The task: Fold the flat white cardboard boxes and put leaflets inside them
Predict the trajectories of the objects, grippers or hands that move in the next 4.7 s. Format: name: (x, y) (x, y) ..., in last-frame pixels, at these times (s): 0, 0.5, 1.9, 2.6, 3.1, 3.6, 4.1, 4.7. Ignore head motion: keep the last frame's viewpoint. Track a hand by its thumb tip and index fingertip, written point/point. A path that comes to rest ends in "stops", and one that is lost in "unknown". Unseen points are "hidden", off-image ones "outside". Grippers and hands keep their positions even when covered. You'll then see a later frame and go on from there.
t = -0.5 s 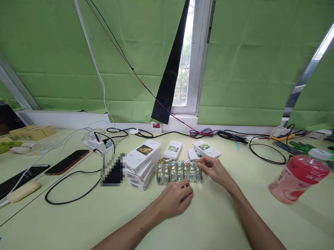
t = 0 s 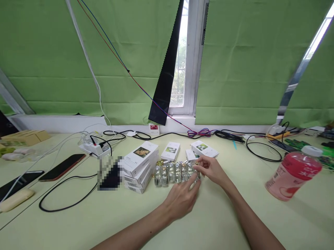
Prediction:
left hand: (193, 192)/(199, 182) (197, 187)/(203, 176) stops
right hand: (193, 166)/(196, 165) (198, 159)/(195, 159) (193, 164)/(198, 165) (194, 163)/(195, 165) (193, 163)/(198, 165) (192, 167)/(195, 163) (201, 153)/(199, 160) (199, 153)/(194, 161)

